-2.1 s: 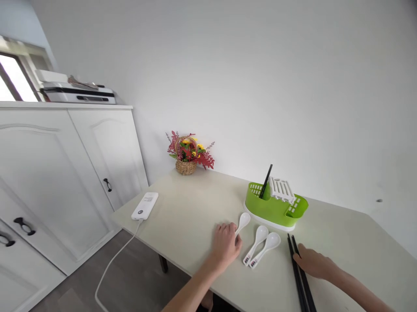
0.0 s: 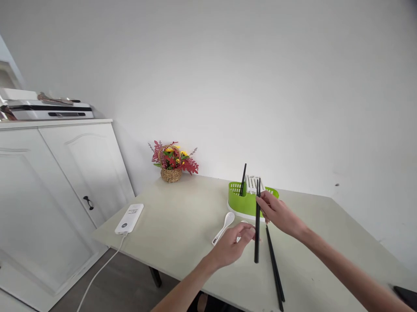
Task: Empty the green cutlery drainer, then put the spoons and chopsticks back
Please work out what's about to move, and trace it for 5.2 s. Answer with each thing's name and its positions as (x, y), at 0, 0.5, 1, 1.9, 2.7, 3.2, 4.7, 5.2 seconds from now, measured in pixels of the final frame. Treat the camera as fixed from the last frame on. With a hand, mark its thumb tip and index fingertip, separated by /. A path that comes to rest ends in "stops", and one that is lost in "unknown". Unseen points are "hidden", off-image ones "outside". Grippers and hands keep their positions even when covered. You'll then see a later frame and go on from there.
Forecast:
pair of black chopsticks: (257, 221) (224, 221) (198, 228) (199, 229) (201, 230) (202, 231) (243, 177) (244, 180)
left hand: (253, 231)/(258, 233) (226, 235)/(230, 244) (205, 241)/(211, 245) (205, 247)/(208, 248) (210, 253)/(209, 256) (210, 214)/(211, 216) (248, 168)/(244, 169) (225, 185)/(223, 189)
right hand: (256, 198)/(263, 207) (227, 207)/(237, 215) (206, 207)/(207, 212) (203, 215)/(210, 220) (202, 229)/(211, 237) (206, 233)/(214, 239) (279, 232)/(283, 246) (280, 235)/(283, 246)

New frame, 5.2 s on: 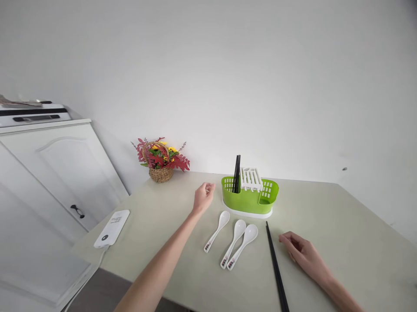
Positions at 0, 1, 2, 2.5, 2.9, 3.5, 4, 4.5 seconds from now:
pair of black chopsticks: (276, 268) (277, 257) (264, 267) (251, 277) (254, 276) (233, 229) (223, 163) (232, 173)
left hand: (215, 184)/(214, 188) (193, 251)/(193, 266) (209, 254)/(213, 257) (258, 262)/(261, 259) (263, 261)/(264, 259) (226, 201)/(226, 200) (221, 147)/(218, 149) (237, 162)/(234, 164)
right hand: (281, 238)/(285, 249) (285, 266)/(280, 266) (262, 268)/(270, 282) (251, 278)/(250, 284) (253, 277)/(256, 287) (257, 281)/(257, 289) (278, 269)/(281, 281) (277, 264)/(279, 278)

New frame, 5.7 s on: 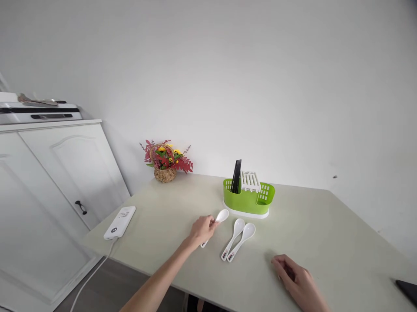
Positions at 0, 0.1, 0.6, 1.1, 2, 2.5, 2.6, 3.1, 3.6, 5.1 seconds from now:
white soup spoon: (215, 226) (213, 221) (213, 185) (232, 185) (237, 189) stops
white soup spoon: (233, 238) (233, 238) (233, 238) (233, 238) (233, 238) (229, 235) (225, 231) (221, 168) (229, 184) (230, 188)
white soup spoon: (242, 241) (242, 241) (242, 241) (242, 241) (242, 241) (242, 241) (242, 241) (242, 241) (242, 241) (256, 221)
left hand: (218, 222)/(214, 228) (217, 215)/(213, 223) (214, 181)/(215, 184) (237, 188)/(232, 192) (231, 216)/(227, 211) (236, 226)/(231, 228) (231, 220)/(227, 223) (216, 166)/(218, 163) (224, 184)/(229, 182) (260, 210)/(255, 213)

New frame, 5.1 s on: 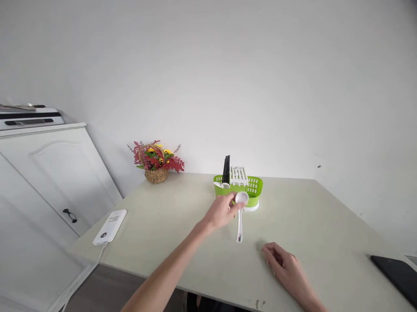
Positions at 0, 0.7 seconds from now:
white soup spoon: (240, 215) (210, 174)
left hand: (245, 204)/(242, 207) (209, 173)/(210, 171)

